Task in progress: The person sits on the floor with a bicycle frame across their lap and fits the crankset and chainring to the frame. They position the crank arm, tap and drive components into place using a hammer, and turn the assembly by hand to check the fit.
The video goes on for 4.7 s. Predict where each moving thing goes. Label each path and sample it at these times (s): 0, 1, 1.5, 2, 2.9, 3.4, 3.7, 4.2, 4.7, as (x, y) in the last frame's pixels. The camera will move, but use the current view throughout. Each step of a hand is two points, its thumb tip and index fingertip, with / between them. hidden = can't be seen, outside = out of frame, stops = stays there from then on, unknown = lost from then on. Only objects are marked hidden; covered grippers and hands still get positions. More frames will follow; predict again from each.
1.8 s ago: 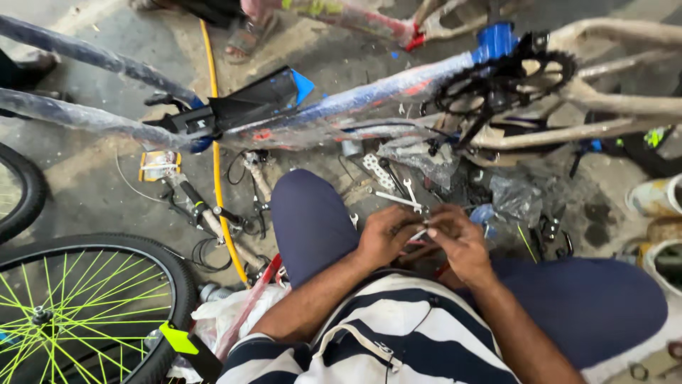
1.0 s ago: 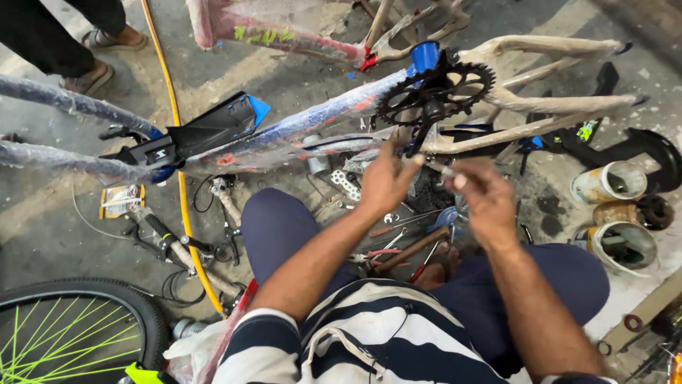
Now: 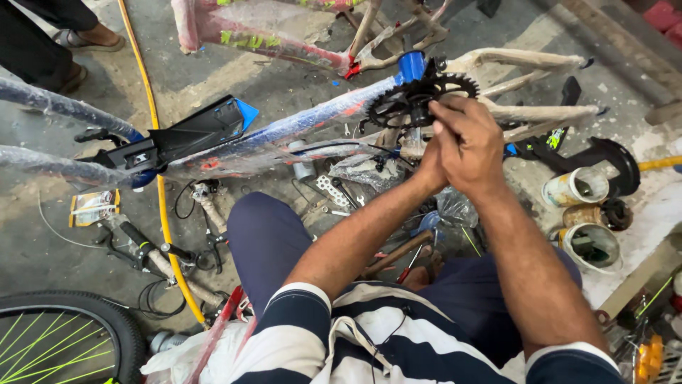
wooden-handled hammer: (401, 252) (392, 265) (400, 271) (454, 237) (561, 167) (598, 204) (623, 233) (560, 187) (500, 194)
left hand: (472, 143)/(472, 131) (335, 199)/(340, 202) (316, 200)/(325, 205) (385, 180)/(386, 176) (466, 123)/(461, 145) (467, 122)/(471, 124) (469, 121)/(461, 139) (467, 123)/(472, 134) (427, 143)/(414, 141)
right hand: (442, 125)/(438, 105) (393, 254)/(395, 244) (388, 288)/(385, 282) (449, 251)/(453, 229) (514, 159)/(530, 121) (593, 183)/(614, 153) (637, 183)/(666, 144) (549, 196)/(574, 167) (494, 200)/(503, 177)

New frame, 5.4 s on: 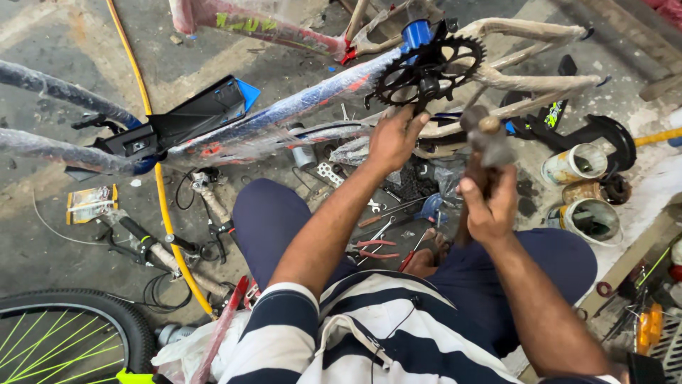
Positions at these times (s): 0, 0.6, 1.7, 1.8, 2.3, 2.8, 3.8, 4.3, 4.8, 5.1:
wooden-handled hammer: (480, 165) (446, 150) (483, 186) (512, 161) (553, 147) (528, 150) (472, 153) (583, 189) (512, 183) (459, 207)
black chainring with crank arm: (428, 73) (423, 76) (419, 72) (417, 73) (414, 74) (413, 74) (403, 72) (411, 74) stops
left hand: (425, 115)/(414, 117) (425, 131)/(417, 117) (440, 118)/(426, 127) (453, 114)/(437, 128) (458, 112)/(447, 118) (462, 107)/(443, 120) (452, 118)/(442, 118) (458, 116)/(452, 115) (409, 127)/(398, 117) (378, 136)/(367, 124)
right hand: (467, 178)/(483, 158) (442, 152)/(448, 139) (475, 175)/(475, 150) (520, 161)/(511, 133) (557, 147)/(540, 138) (522, 131)/(515, 120) (486, 135)/(480, 125) (571, 160)/(554, 151) (510, 174)/(499, 175) (449, 197)/(447, 203)

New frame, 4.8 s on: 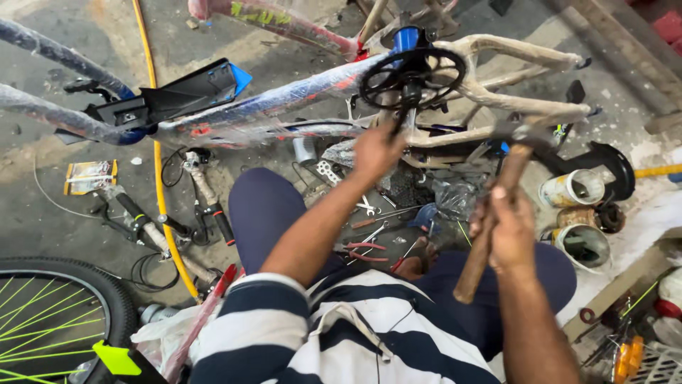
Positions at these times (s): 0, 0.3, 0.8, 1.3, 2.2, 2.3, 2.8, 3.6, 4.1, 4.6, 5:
wooden-handled hammer: (500, 199) (447, 218) (409, 231) (411, 227) (444, 179) (445, 172) (508, 161) (514, 209) (437, 209) (369, 208) (369, 208)
black chainring with crank arm: (411, 80) (415, 75) (444, 48) (470, 45) (425, 72) (422, 74) (426, 73) (416, 74) (396, 65) stops
left hand: (406, 134)/(396, 123) (373, 139)/(364, 127) (428, 104)/(406, 86) (415, 103)/(403, 88) (403, 139)/(396, 128) (413, 141)/(409, 134) (446, 130)/(437, 128) (432, 135)/(413, 140) (347, 169)/(346, 173) (335, 165)/(369, 171) (332, 164)/(364, 170)
right hand: (499, 191)/(489, 190) (439, 207)/(437, 213) (393, 221)/(396, 224) (394, 220)/(397, 220) (443, 199)/(458, 176) (437, 195)/(452, 172) (514, 150)/(502, 140) (495, 198)/(497, 195) (371, 231)/(360, 219) (367, 187)/(363, 175) (368, 173)/(370, 164)

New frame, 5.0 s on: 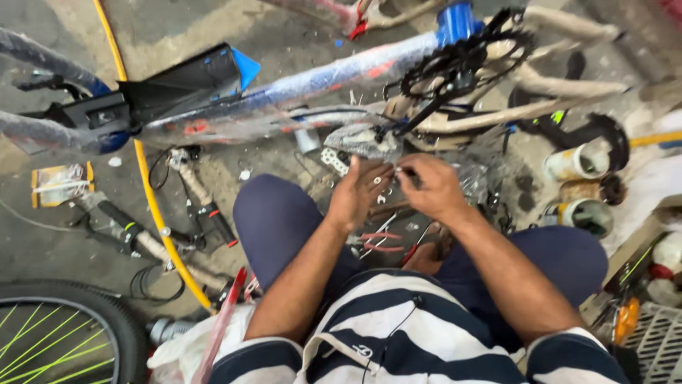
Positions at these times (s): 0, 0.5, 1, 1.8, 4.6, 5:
black chainring with crank arm: (467, 68) (467, 68) (467, 68) (467, 68) (380, 75) (444, 65)
left hand: (351, 160)/(381, 162) (359, 157)/(377, 157) (356, 155)/(372, 153) (355, 159)/(369, 158) (317, 111)/(313, 103) (394, 90)/(414, 104)
right hand: (398, 171)/(401, 162) (444, 96)/(441, 92) (426, 103)/(435, 97) (430, 98)/(438, 98) (459, 266)/(466, 261) (571, 186)/(579, 183)

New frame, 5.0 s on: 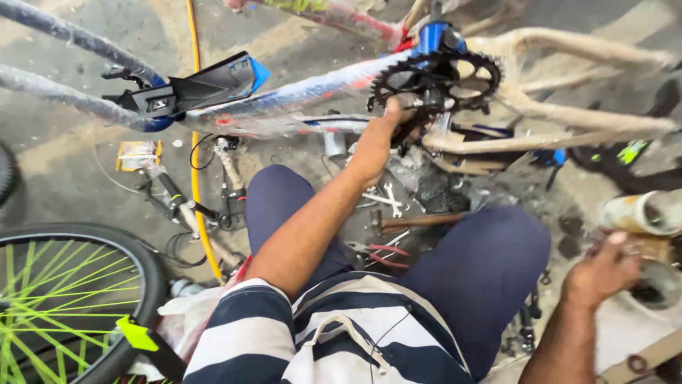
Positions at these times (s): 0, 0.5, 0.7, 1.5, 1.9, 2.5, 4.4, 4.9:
wooden-handled hammer: (416, 222) (416, 222) (416, 222) (416, 222) (416, 222) (416, 222) hidden (547, 144)
black chainring with crank arm: (435, 85) (457, 84) (458, 83) (459, 81) (456, 81) (460, 81) hidden (419, 62)
blue plastic-wrapped bicycle frame: (341, 87) (341, 87) (341, 87) (341, 87) (341, 87) (341, 87) hidden (326, 70)
small silver spanner: hidden (451, 99) (420, 137) (437, 109) (428, 133) (438, 105) hidden hidden
left hand: (391, 106)/(418, 123) (418, 101)/(429, 126) stops
right hand: (597, 237)/(608, 236) (446, 99)/(453, 89) (420, 140)/(426, 139) (436, 108)/(439, 101) (428, 136)/(432, 135) (442, 95)/(447, 95) unknown

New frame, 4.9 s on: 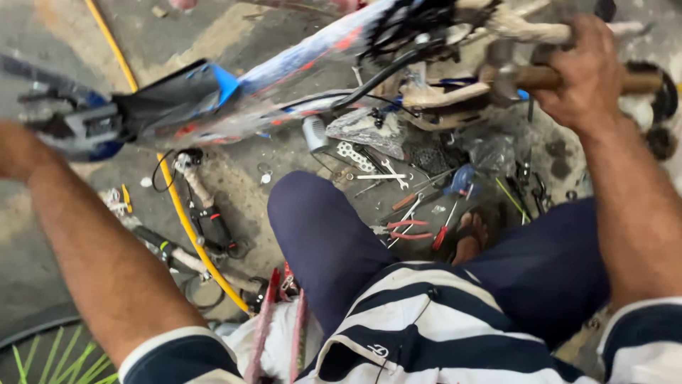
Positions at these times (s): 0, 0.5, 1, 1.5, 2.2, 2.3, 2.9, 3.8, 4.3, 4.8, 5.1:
wooden-handled hammer: (565, 78) (575, 64) outside (553, 3) outside outside outside outside outside stops
black chainring with crank arm: (413, 27) (386, 72) (336, 106) (326, 106) (412, 46) (401, 52) (374, 69) (364, 68) (371, 70) (344, 89) (416, 44)
blue plastic-wrapped bicycle frame: (325, 59) (315, 76) (353, 54) (352, 48) (355, 46) (357, 45) (359, 40) stops
left hand: (11, 110)/outside outside (366, 131)/(310, 123) (434, 140)/(400, 126) (337, 95)/(301, 60) (326, 105)/(299, 73) (371, 100)/(329, 90) (365, 100)/(319, 74) (360, 108)/(320, 86) (461, 123)/(420, 103) (479, 94)/(453, 47)
right hand: (539, 90)/(548, 65) (550, 101)/(566, 63) (511, 31)/(464, 17) (499, 37)/(454, 21) (499, 34)/(453, 18) (500, 32)/(453, 19) outside outside (513, 26)/(467, 5) (512, 31)/(464, 9) (513, 32)/(465, 8)

